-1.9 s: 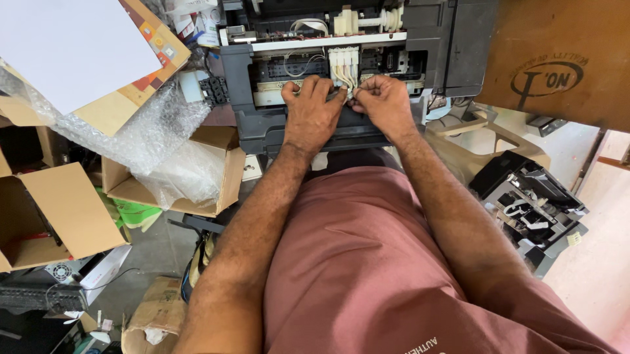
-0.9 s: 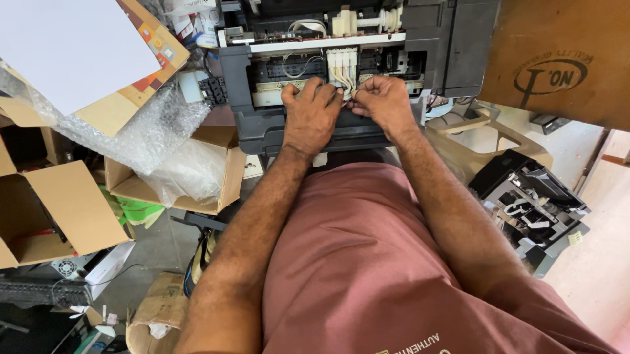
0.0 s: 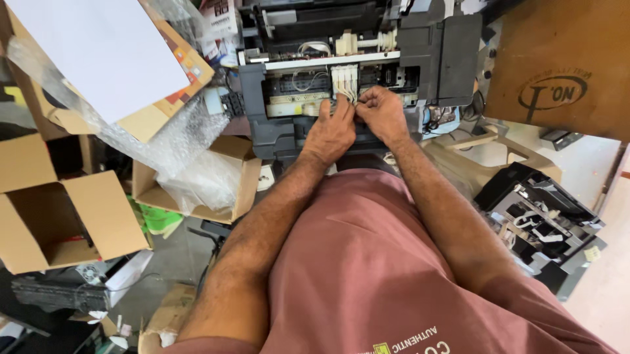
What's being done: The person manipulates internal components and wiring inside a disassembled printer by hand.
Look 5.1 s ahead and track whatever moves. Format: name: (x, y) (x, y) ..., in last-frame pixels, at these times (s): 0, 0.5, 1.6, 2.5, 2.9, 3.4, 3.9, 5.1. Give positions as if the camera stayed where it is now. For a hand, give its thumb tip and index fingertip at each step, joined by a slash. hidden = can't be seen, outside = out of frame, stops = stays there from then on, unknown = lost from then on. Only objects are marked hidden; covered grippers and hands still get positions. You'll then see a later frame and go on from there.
left hand: (348, 126)/(345, 114) (344, 125)/(349, 106) (343, 123)/(349, 104) (343, 130)/(345, 108) (333, 140)/(338, 121) (348, 136)/(351, 113) (354, 140)/(351, 117) (351, 144)/(333, 125)

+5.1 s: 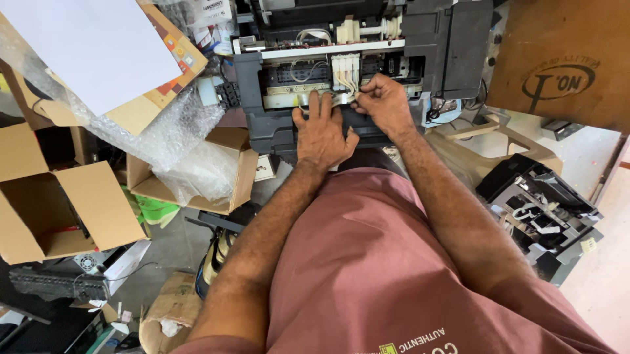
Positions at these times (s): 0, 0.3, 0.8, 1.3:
left hand: (351, 133)/(332, 113) (346, 130)/(341, 118) (312, 121)/(303, 89) (323, 112)/(320, 88)

